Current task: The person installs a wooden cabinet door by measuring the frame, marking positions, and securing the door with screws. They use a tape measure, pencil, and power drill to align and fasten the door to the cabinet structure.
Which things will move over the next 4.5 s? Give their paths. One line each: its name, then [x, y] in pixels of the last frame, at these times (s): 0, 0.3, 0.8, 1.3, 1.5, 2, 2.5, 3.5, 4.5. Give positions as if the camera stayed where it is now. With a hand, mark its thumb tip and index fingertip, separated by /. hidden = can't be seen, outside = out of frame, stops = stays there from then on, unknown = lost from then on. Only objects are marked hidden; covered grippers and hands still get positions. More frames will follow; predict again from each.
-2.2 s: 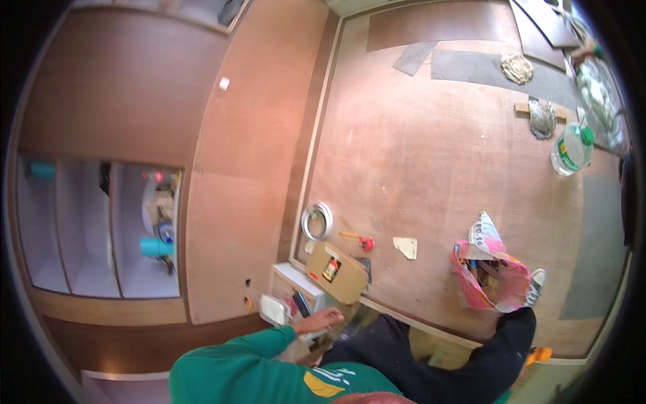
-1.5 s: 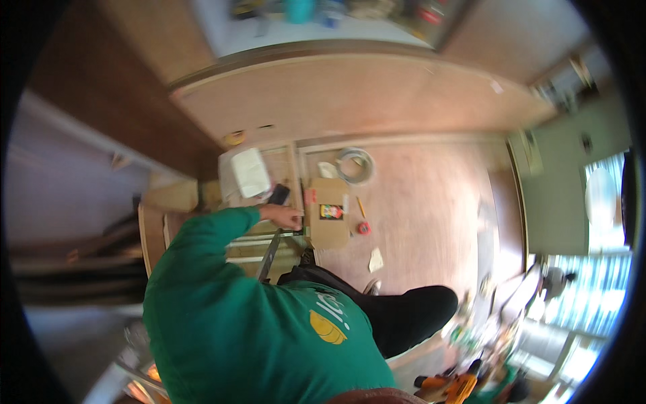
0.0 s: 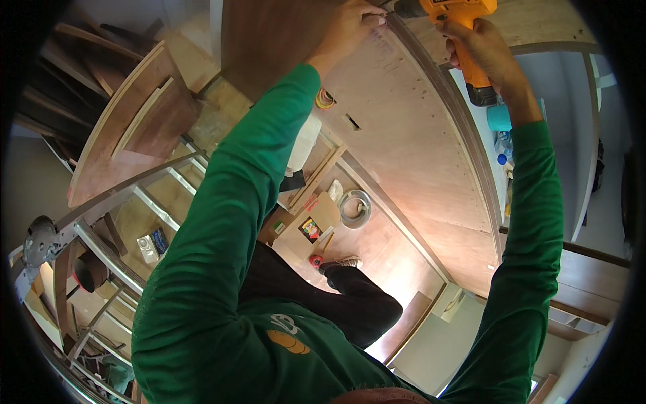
orange cordless drill: [464, 30] [459, 27] [456, 28] [470, 59] [462, 60] [463, 63] [465, 68] [467, 64] [467, 88]
left hand: [382, 17]/[384, 12] [380, 16]/[382, 9] [388, 16]/[382, 13] [369, 8]/[379, 2] [374, 19]/[379, 9] stops
right hand: [441, 26]/[445, 31] [430, 23]/[436, 27] [431, 24]/[435, 30] [445, 15]/[449, 21] [434, 18]/[442, 24] [435, 13]/[444, 19] [438, 16]/[450, 20] [422, 25]/[422, 21] [454, 26]/[453, 27]

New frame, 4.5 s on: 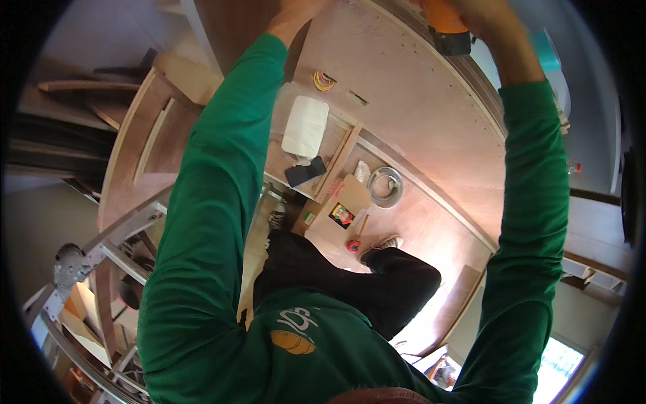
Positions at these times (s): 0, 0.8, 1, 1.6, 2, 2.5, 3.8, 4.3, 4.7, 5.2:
orange cordless drill: [446, 20] [403, 220] [395, 215] [383, 220] stops
thin pale wire: hidden [299, 41] [280, 42] [293, 52] [297, 50] hidden hidden hidden hidden [308, 43]
right hand: outside [391, 230]/[399, 229] [382, 224]/[393, 224] [393, 224]/[400, 225] [425, 47]/[432, 33] outside outside outside outside outside

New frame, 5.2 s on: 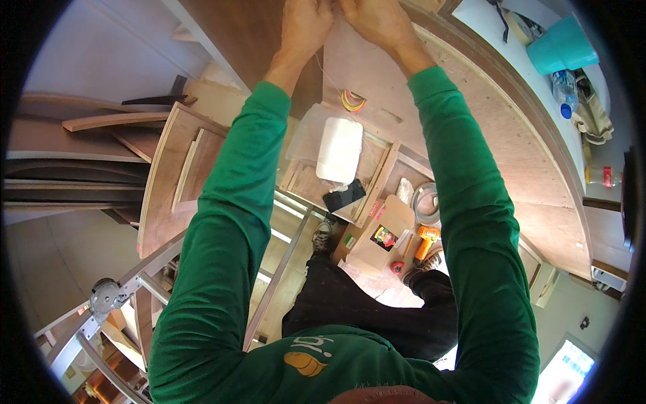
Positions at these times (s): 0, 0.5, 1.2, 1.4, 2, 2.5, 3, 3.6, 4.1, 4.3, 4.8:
thin pale wire: [322, 69] [316, 64] [320, 64] [321, 66] [324, 68] [323, 60] [318, 52] [320, 52] [318, 45] stops
right hand: outside outside outside outside outside outside outside outside [389, 5]/outside [379, 1]/outside outside

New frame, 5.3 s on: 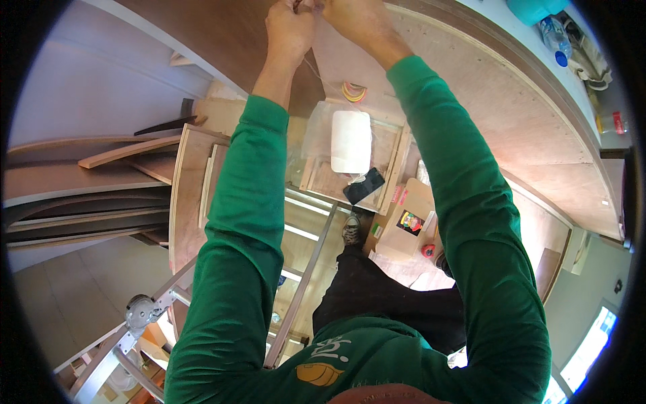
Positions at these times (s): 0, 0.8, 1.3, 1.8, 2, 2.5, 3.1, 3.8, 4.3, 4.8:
thin pale wire: [310, 67] [305, 51] [306, 51] hidden hidden hidden hidden hidden hidden [410, 104]
right hand: outside outside outside outside outside outside outside outside outside [482, 229]/[483, 225]

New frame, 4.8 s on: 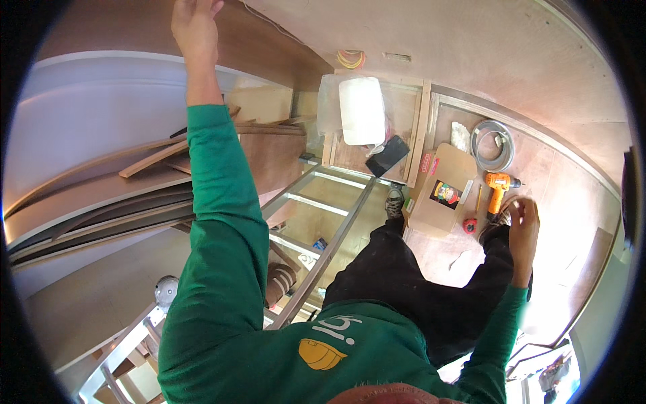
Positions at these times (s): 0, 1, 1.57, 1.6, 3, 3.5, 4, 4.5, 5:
red tape measure: [469, 225] [469, 225] [503, 226] [505, 220] [337, 150] hidden hidden hidden hidden
left hand: outside [463, 221]/[468, 211] [510, 213]/[510, 219] [514, 205]/[514, 212] [347, 158]/[339, 156] unknown
right hand: [517, 206]/[520, 201] [527, 222]/[532, 220] [533, 207]/[529, 209] [530, 202]/[523, 204] [484, 226]/[477, 214] [497, 217]/[487, 201] stops

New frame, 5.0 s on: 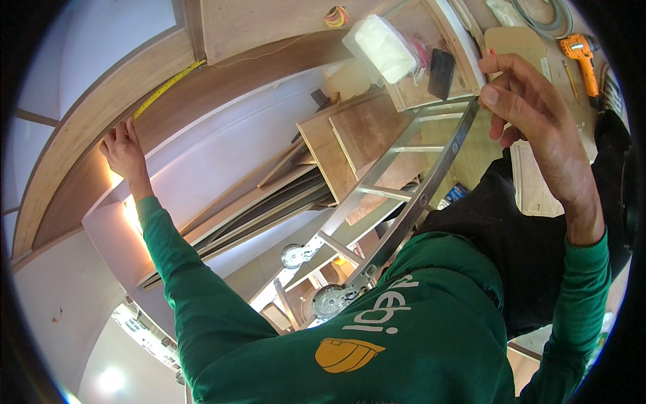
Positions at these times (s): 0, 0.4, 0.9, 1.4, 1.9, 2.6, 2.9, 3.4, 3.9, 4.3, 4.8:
red tape measure: [126, 123] [123, 119] [119, 117] [137, 156] [206, 128] [594, 70] [551, 79] [533, 139] [540, 137] [571, 157] hidden
left hand: [130, 119]/[122, 123] [127, 115]/[119, 123] [124, 111]/[116, 118] [138, 150]/[135, 149] [186, 138]/[195, 115] unknown
right hand: [489, 94]/[485, 71] [481, 93]/[478, 68] [482, 98]/[478, 68] [504, 90]/[503, 80] [598, 186]/[598, 165] unknown

